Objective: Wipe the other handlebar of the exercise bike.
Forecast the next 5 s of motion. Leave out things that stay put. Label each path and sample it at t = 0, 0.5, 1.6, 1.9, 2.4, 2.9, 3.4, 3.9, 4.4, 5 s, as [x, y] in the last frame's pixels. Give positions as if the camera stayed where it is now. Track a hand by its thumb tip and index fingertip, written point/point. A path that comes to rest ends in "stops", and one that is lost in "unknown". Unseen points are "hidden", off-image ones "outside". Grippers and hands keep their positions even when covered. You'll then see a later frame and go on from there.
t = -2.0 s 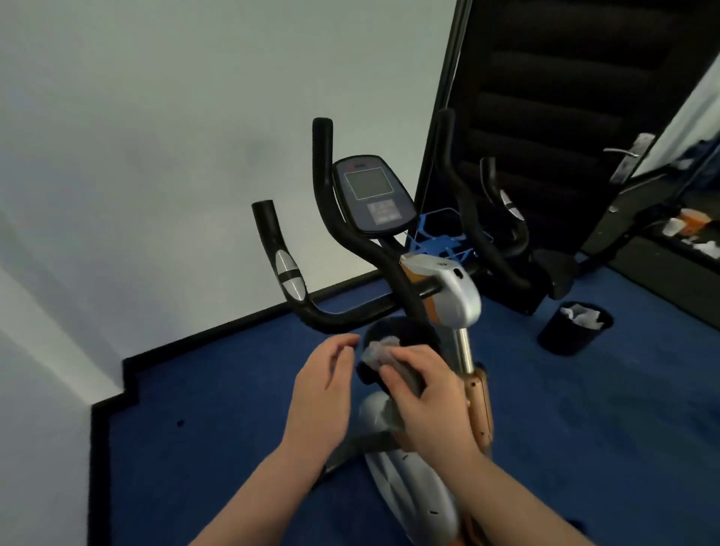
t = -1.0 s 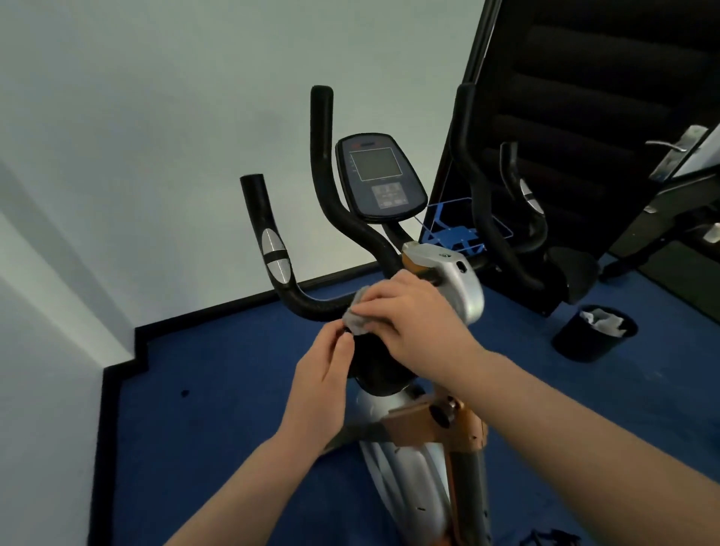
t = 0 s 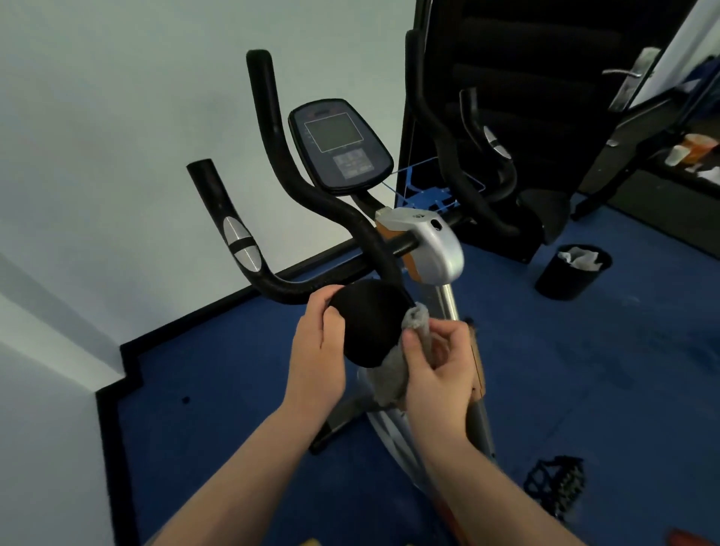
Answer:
gray towel: [404, 355] [376, 392] [450, 307] [403, 272] [389, 259] [375, 244] [333, 210] [291, 180] [297, 108] [300, 148]
left hand: [334, 308]/[356, 291] [331, 305]/[354, 289] [346, 294]/[352, 271] [346, 258]/[340, 245] [352, 262]/[349, 254] [354, 261]/[352, 260] [356, 255]/[355, 252] [227, 165]/[206, 140] [233, 170]/[220, 150] [236, 172]/[218, 151]
right hand: [405, 333]/[417, 326] [371, 353]/[381, 342] [443, 268]/[446, 255] [398, 287]/[397, 270] [392, 266]/[391, 252] [366, 233]/[365, 221] [320, 194]/[318, 185] [277, 166]/[274, 157] [292, 87]/[290, 83] [281, 122]/[272, 119]

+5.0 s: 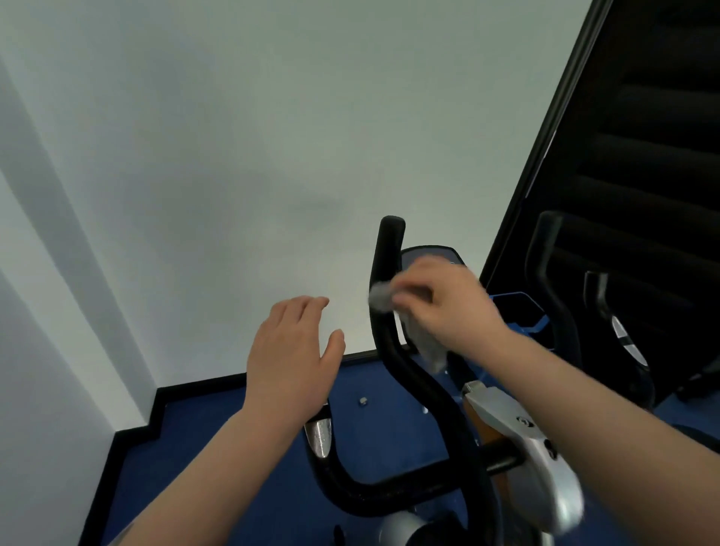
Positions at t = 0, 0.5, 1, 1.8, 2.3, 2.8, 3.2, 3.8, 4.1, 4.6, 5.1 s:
gray towel: [409, 321] [426, 292] [432, 320] [453, 400] [498, 500] [359, 229] [373, 308] [419, 408] [454, 455] [513, 497] [505, 476]
left hand: [335, 328]/[324, 298] [334, 327]/[324, 297] [338, 326]/[324, 296] [429, 467]/[421, 436] [432, 467]/[431, 462] [327, 318]/[307, 279] [324, 331]/[309, 290] [385, 471]/[376, 410] [422, 504]/[417, 443] [445, 502]/[437, 444] [442, 504]/[431, 449]
right hand: [397, 290]/[388, 284] [426, 255]/[422, 245] [419, 297]/[413, 299] [451, 394]/[453, 394] [505, 522]/[492, 500] [401, 230]/[377, 229] [381, 278]/[369, 285] [443, 420]/[425, 431] [467, 484]/[447, 477] [517, 448]/[502, 438] [506, 445]/[492, 429]

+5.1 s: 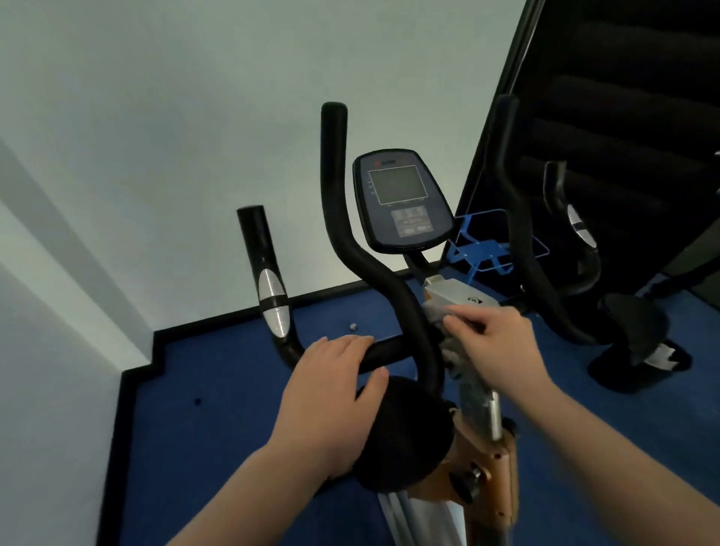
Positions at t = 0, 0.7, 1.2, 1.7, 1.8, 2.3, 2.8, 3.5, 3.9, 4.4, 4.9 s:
gray towel: [448, 339] [357, 362] [269, 330] [264, 305] [264, 293] [254, 236] [263, 266] [264, 259] [283, 306] [339, 340] [255, 242]
left hand: [386, 359]/[380, 321] [286, 306]/[291, 272] [264, 270]/[285, 238] [232, 251]/[259, 204] [230, 250]/[254, 199] [217, 230]/[244, 196] [247, 212]/[274, 209] [257, 218]/[282, 211] [270, 238]/[271, 243] [267, 243]/[271, 248] [235, 204]/[265, 198]
right hand: [450, 314]/[437, 302] [362, 363]/[343, 349] [262, 323]/[273, 299] [250, 321]/[276, 285] [252, 301]/[275, 272] [250, 233]/[260, 210] [261, 269]/[261, 252] [257, 269]/[278, 254] [277, 285]/[283, 314] [350, 344]/[360, 353] [259, 238]/[253, 259]

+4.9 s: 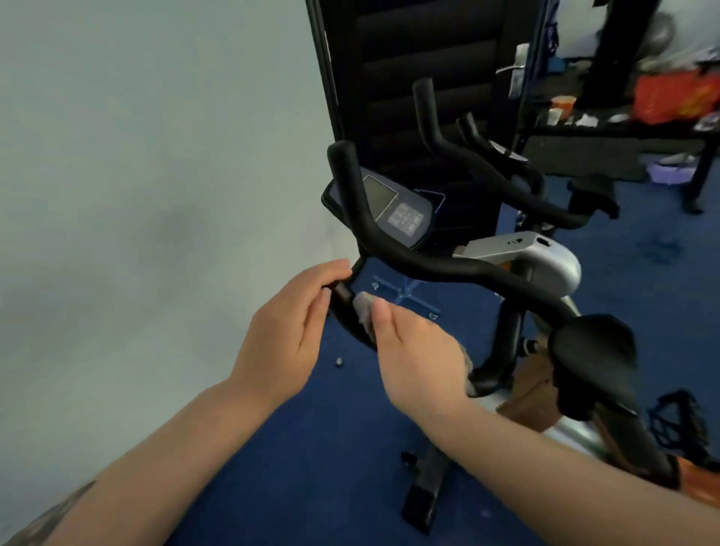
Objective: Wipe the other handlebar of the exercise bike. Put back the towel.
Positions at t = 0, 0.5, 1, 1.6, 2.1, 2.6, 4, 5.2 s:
gray towel: [367, 312] [406, 361] [521, 337] [467, 393] [379, 363] [323, 375] hidden outside
left hand: [325, 289]/[347, 264] [385, 306]/[401, 290] [384, 299]/[404, 296] [387, 295]/[403, 291] [366, 303]/[388, 292] [304, 326]/[334, 295] outside outside
right hand: [376, 303]/[369, 330] [408, 368]/[413, 330] [538, 325]/[512, 327] [527, 346]/[467, 350] [403, 337]/[360, 340] [329, 337]/[306, 355] unknown

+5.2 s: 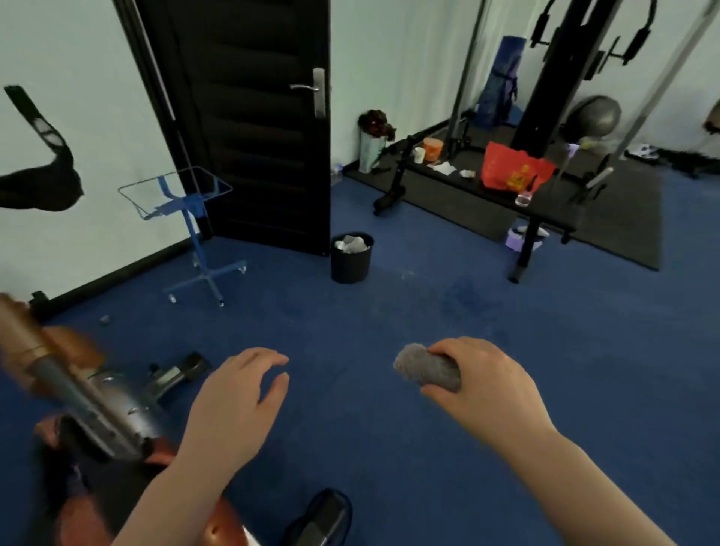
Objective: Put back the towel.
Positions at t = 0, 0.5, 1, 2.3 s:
gray towel: [426, 367] [424, 235] [339, 189] [197, 150]
left hand: [284, 372]/[289, 358] [318, 257]/[314, 252] [265, 233]/[261, 233] [157, 162]/[157, 167]
right hand: [424, 386]/[426, 359] [424, 246]/[422, 234] [341, 198]/[338, 191] [198, 152]/[198, 150]

